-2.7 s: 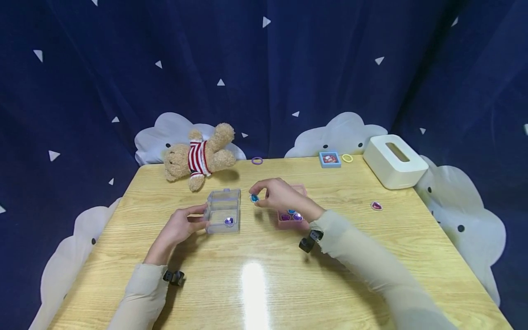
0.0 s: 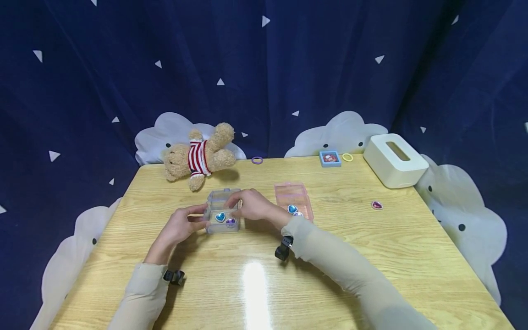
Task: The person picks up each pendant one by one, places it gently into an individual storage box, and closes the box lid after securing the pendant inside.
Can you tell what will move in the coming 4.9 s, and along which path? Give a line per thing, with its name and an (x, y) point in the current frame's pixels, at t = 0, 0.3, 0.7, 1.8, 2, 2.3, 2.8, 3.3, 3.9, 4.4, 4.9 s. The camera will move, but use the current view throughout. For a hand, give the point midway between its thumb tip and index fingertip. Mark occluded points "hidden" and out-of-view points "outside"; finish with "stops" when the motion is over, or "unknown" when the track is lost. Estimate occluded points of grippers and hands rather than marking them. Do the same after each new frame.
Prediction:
magenta heart pendant: (377, 204) (377, 204) (377, 204) hidden hidden hidden hidden (376, 204) (376, 204) (358, 196) (332, 192)
right hand: (232, 210) (243, 203) (263, 196) (323, 190) (332, 190) (345, 191) (366, 195) (375, 201) (374, 204) (359, 197) (333, 192)

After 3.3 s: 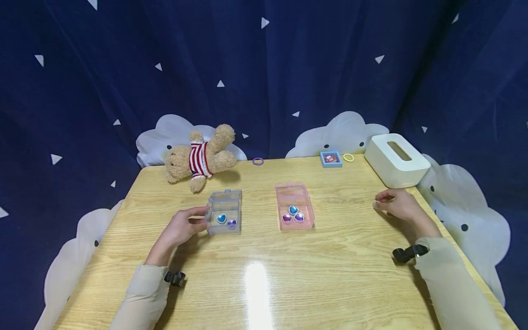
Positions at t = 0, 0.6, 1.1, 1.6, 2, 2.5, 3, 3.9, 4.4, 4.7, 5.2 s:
magenta heart pendant: (377, 204) (377, 204) (359, 197) (332, 193) (310, 190) (284, 193) (264, 197) (236, 207) (229, 211) (227, 213) (226, 215)
right hand: (377, 201) (376, 204) (360, 197) (334, 193) (312, 193) (286, 195) (266, 199) (238, 208) (230, 212) (228, 214) (228, 217)

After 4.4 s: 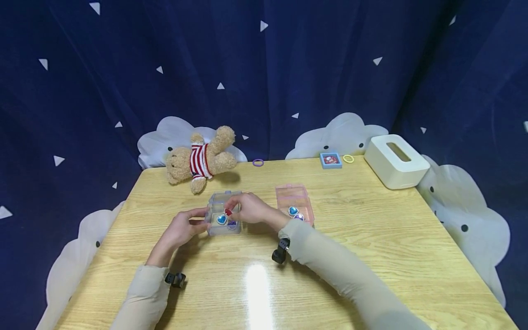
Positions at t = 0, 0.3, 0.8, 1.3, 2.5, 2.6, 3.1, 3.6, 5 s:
right hand: (230, 213) (228, 215) (228, 217) (228, 217) (239, 200) (239, 200) (240, 197) (241, 192) (238, 200)

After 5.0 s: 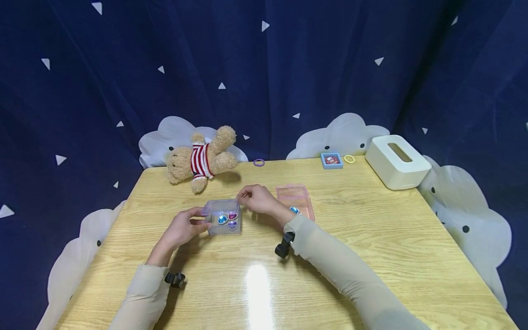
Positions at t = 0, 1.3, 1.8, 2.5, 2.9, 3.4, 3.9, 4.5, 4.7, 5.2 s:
left hand: (213, 219) (212, 215) (212, 215) (213, 205) (234, 204) (264, 209) (278, 211) (284, 213) stops
right hand: (239, 200) (240, 203) (240, 202) (265, 189) (283, 185) (301, 183) (309, 187) stops

